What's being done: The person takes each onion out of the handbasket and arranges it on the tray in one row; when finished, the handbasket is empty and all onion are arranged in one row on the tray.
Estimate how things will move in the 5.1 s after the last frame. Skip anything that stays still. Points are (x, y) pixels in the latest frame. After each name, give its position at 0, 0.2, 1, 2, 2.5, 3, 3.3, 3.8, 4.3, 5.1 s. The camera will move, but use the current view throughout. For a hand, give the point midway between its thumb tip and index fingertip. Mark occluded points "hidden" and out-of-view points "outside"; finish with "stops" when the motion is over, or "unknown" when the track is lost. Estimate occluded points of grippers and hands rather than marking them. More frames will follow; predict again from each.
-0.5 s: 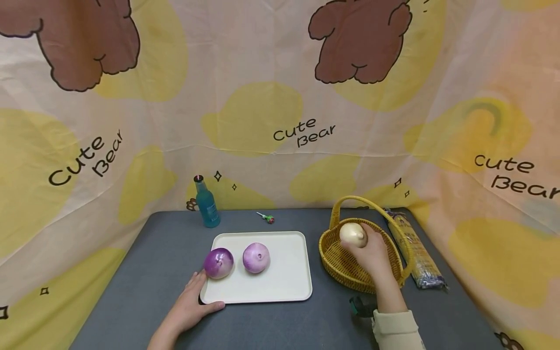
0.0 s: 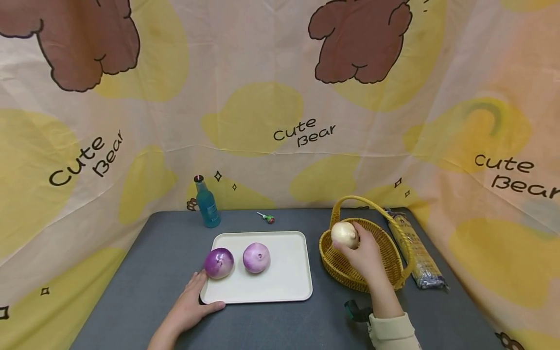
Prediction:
white onion: (344, 234) (339, 238) (319, 239) (293, 249) (288, 252) stops
right hand: (342, 233) (337, 235) (315, 238) (287, 247) (282, 250) (281, 254) stops

